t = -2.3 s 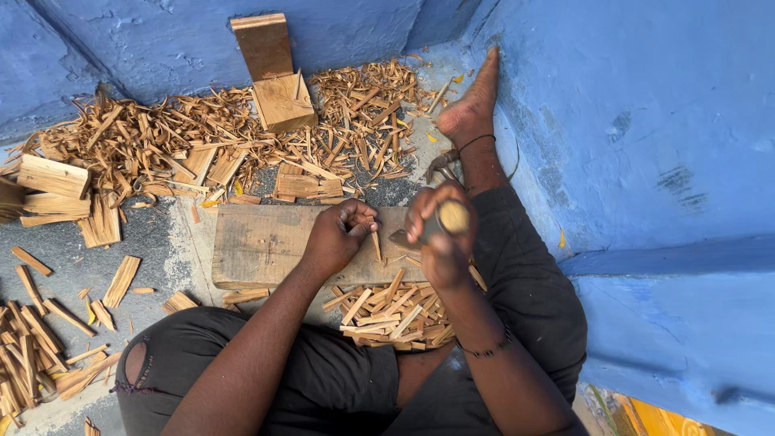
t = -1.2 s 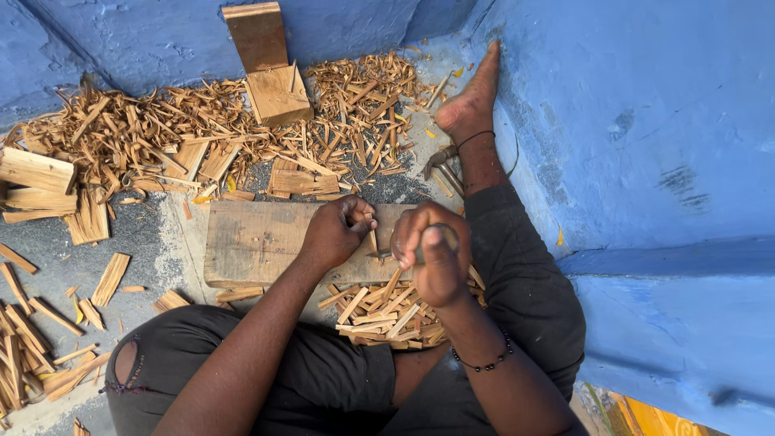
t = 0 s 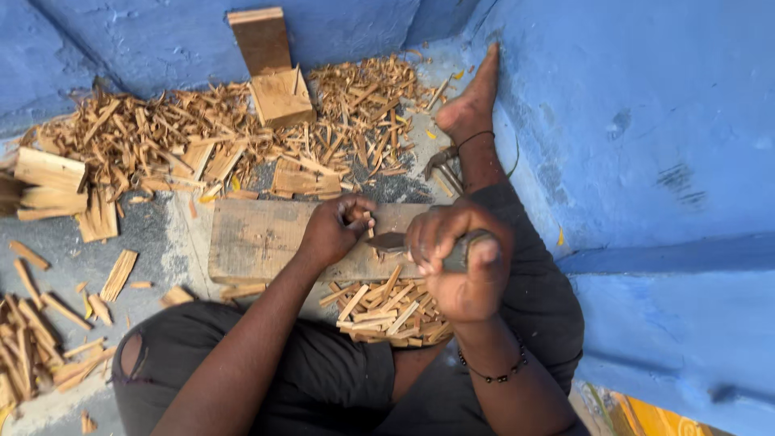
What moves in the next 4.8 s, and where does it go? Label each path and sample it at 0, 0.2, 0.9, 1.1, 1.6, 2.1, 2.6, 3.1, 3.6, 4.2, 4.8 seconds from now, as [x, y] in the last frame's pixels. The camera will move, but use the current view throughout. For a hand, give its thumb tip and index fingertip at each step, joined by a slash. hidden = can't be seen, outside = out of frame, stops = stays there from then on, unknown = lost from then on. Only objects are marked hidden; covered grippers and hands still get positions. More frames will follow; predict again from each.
wide chisel with wooden handle: [434, 248] [410, 250] [411, 260] [427, 264] [417, 264] [409, 260] [413, 252] [417, 249] [414, 253] [483, 231] [523, 230]
bunch of split wood sticks: hidden hidden hidden hidden hidden hidden hidden hidden hidden [423, 254] [443, 270]
left hand: [372, 224]/[371, 211] [370, 227]/[373, 205] [374, 231]/[373, 206] [372, 229]/[373, 204] [373, 230]/[373, 218] [372, 226]/[373, 218] [371, 228]/[372, 215] [369, 229]/[371, 218] [368, 231]/[369, 219] [361, 220]/[357, 222] [416, 272]/[422, 235]
right hand: [488, 260]/[447, 265] [423, 236]/[400, 250] [427, 245]/[401, 250] [473, 280]/[431, 276] [448, 267]/[408, 264] [429, 251]/[406, 261] [436, 244]/[405, 251] [451, 243]/[413, 248] [436, 253]/[408, 256] [538, 218]/[488, 223] [602, 207]/[551, 212]

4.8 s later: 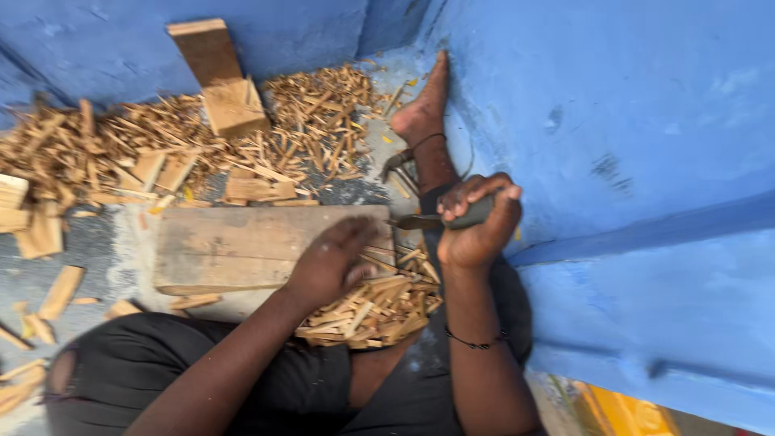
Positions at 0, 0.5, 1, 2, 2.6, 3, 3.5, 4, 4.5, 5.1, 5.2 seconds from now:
wide chisel with wooden handle: [453, 217] [425, 219] [407, 213] [408, 217] [407, 224] [407, 228] [413, 232] [411, 229] [393, 230] [382, 229] [390, 220]
small flat wood block: [271, 190] [271, 190] [259, 208] [231, 250] [221, 244] [265, 250] [321, 231] [342, 245] stops
flat wood block with reddish stripe: [248, 189] [248, 189] [241, 211] [224, 260] [216, 252] stops
left hand: [368, 268]/[372, 231] [351, 247]/[350, 238] [267, 191]/[242, 172] [230, 280]/[217, 238] [232, 267]/[204, 233] [274, 264]/[268, 234] [328, 241]/[320, 224] [343, 254]/[348, 238] [344, 252]/[347, 235] stops
right hand: [520, 190]/[479, 199] [464, 187]/[438, 200] [435, 184]/[412, 196] [445, 176]/[418, 188] [438, 189]/[413, 199] [436, 194]/[412, 203] [439, 208]/[415, 210] [452, 227]/[409, 217] [438, 224]/[395, 220] [423, 220]/[385, 217] [433, 210]/[395, 199]

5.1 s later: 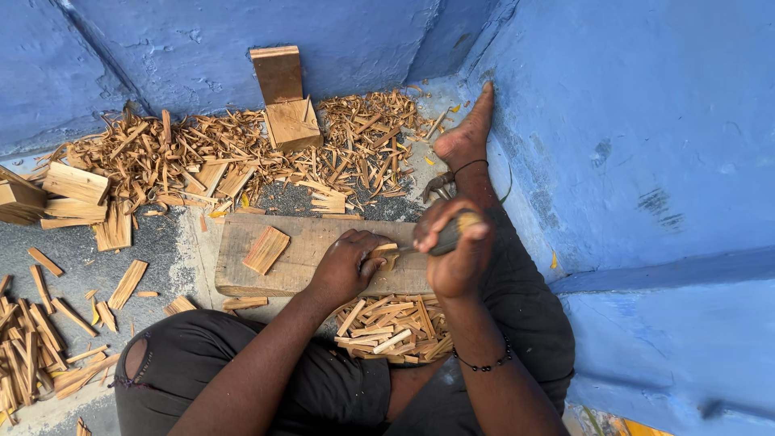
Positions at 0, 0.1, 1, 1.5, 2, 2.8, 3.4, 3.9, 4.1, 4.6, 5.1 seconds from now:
wide chisel with wooden handle: [441, 239] [450, 230] [466, 233] [438, 234] [418, 232] [437, 248] [456, 240] [450, 226] [449, 227] [445, 224] [442, 225]
small flat wood block: [384, 253] [384, 253] [387, 255] [385, 257] [383, 261] [388, 254] [391, 281] [376, 256] [392, 252] [365, 241] [362, 234]
left hand: [383, 261]/[388, 243] [383, 260]/[386, 241] [386, 263]/[394, 246] [385, 265]/[393, 245] [399, 269]/[392, 255] [391, 264]/[388, 252] [387, 291]/[398, 269] [387, 268]/[390, 238] [394, 266]/[396, 235] [350, 231]/[352, 220] [350, 235]/[360, 219]
right hand: [484, 232]/[441, 228] [496, 224]/[454, 212] [458, 201]/[475, 208] [427, 200]/[448, 207] [440, 229]/[423, 212] [451, 238]/[435, 240] [476, 204]/[472, 218] [473, 186]/[471, 195] [463, 187]/[467, 195] [445, 189]/[452, 193] [439, 192]/[446, 197]

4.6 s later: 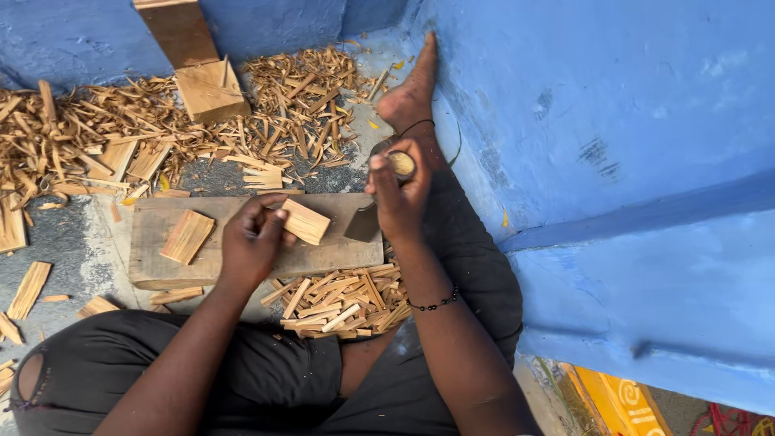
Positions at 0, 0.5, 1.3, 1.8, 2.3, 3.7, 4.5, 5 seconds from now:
wide chisel with wooden handle: [380, 196] [376, 198] [373, 201] [394, 201] [370, 193] [360, 178] [385, 203] [388, 198]
small flat wood block: [304, 222] [298, 215] [320, 234] [328, 235] [334, 241] [334, 241] [336, 233] [331, 230]
left hand: [284, 213]/[287, 201] [285, 217]/[295, 199] [321, 240]/[321, 225] [323, 243]/[331, 225] [326, 252]/[331, 233] [326, 252]/[334, 232] [324, 245]/[334, 225] [322, 238]/[327, 223]
right hand: [375, 158]/[385, 162] [368, 162]/[379, 167] [371, 178]/[379, 179] [418, 204]/[412, 176] [398, 193]/[375, 169] [345, 195]/[340, 170] [362, 210]/[379, 197] [368, 184]/[381, 189]

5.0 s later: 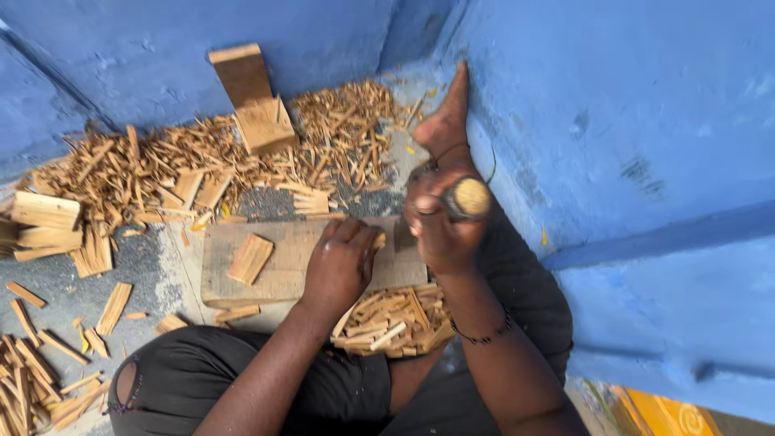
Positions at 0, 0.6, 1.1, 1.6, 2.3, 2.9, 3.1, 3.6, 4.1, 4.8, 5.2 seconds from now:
wide chisel with wooden handle: [441, 212] [427, 197] [422, 195] [436, 214] [449, 228] [420, 211] [414, 208] [418, 208] [425, 202] [427, 202] [455, 230]
right hand: [422, 198]/[433, 203] [404, 181]/[416, 184] [385, 192]/[401, 190] [399, 203]/[417, 201] [409, 224]/[424, 221] [380, 208]/[400, 207] [378, 201]/[399, 204] [390, 194]/[403, 202] [395, 203]/[407, 197] [395, 208]/[402, 202] [418, 242]/[428, 223]

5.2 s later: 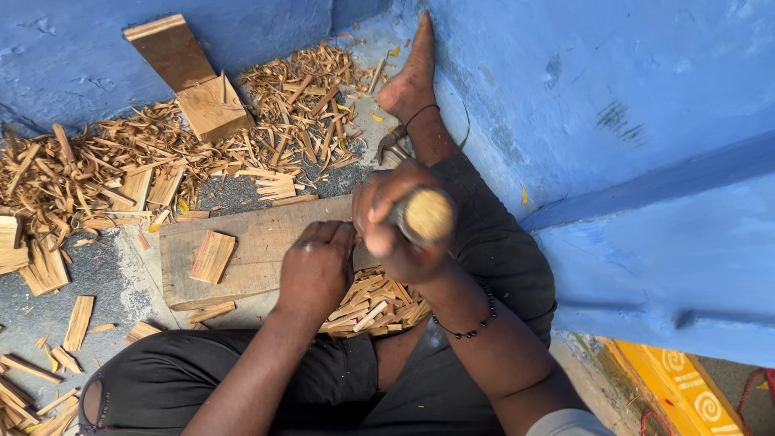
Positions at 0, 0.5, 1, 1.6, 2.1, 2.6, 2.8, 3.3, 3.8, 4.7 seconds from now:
wide chisel with wooden handle: [407, 220] [380, 209] [385, 216] [393, 218] [390, 213] [361, 196] [371, 198] [374, 197] [378, 195] [403, 205]
left hand: [342, 253]/[348, 235] [346, 250]/[350, 236] [343, 253]/[351, 234] [343, 253]/[350, 236] [340, 248]/[346, 229] [340, 243]/[342, 229] [344, 241]/[344, 227] stops
right hand: [367, 239]/[378, 216] [348, 219]/[366, 207] [341, 217]/[359, 207] [352, 224]/[370, 213] [345, 216]/[364, 209] [326, 192]/[344, 194] [337, 190]/[353, 193] [334, 199]/[355, 194] [336, 194]/[357, 192] [361, 206]/[378, 196]

